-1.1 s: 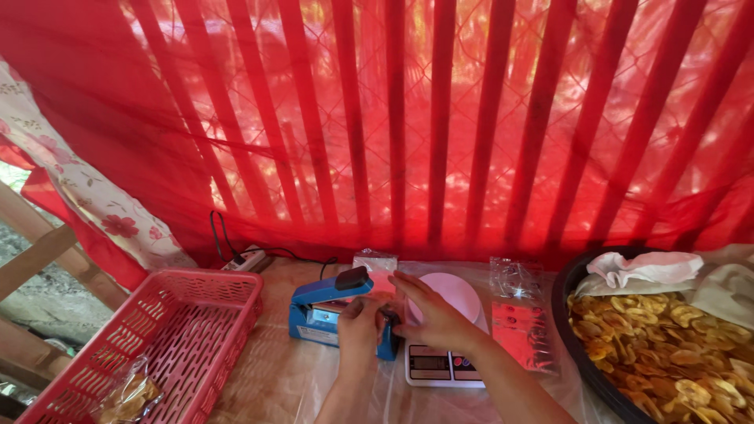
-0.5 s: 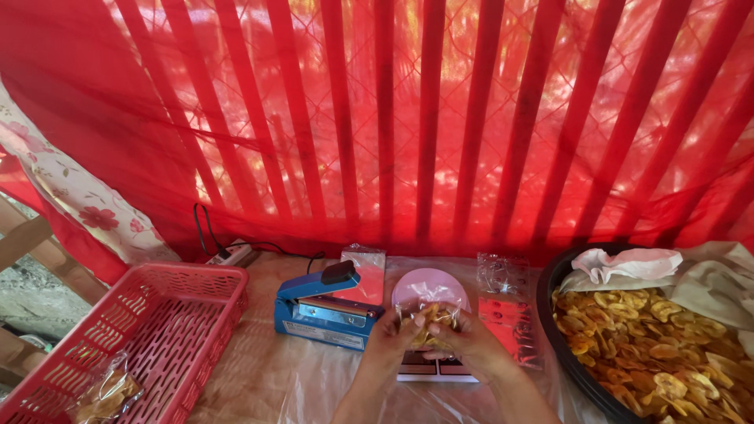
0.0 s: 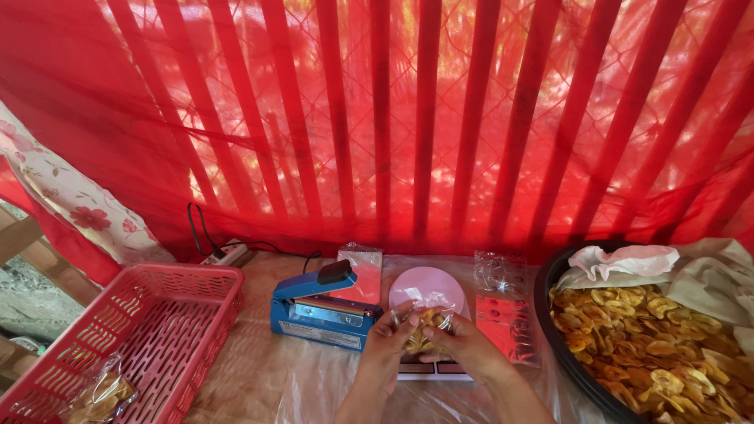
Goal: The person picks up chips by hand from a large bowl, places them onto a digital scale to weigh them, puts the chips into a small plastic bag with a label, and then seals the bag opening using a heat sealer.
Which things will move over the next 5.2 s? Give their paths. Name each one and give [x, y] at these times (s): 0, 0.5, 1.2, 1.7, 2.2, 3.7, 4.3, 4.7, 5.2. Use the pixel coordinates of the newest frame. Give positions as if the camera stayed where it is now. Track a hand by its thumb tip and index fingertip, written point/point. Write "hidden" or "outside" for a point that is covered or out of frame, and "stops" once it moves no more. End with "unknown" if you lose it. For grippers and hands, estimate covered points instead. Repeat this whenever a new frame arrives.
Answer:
filled clear bag of chips: [426, 329] [252, 309] [171, 371] stops
small clear plastic bag: [505, 327] [505, 327] [505, 327] [505, 327] [505, 325] [473, 308] [473, 311] [470, 311] [485, 312]
handful of yellow chips: hidden hidden hidden hidden hidden hidden [658, 331] [642, 333] [561, 291]
left hand: [412, 317]/[417, 311] [217, 302]/[229, 294] [403, 327]/[405, 308] [453, 325]/[456, 314] [465, 321]/[471, 334] [456, 318]/[465, 309] [455, 315]/[467, 302] [457, 315]/[467, 297] [478, 318]/[487, 295]
right hand: [428, 329]/[418, 321] [469, 337]/[456, 330] [495, 334]/[496, 324] [498, 351]/[501, 343] [527, 310]/[517, 302] [624, 379]/[623, 353] [676, 306]/[656, 304] [633, 322]/[630, 326] [566, 293]/[552, 274]

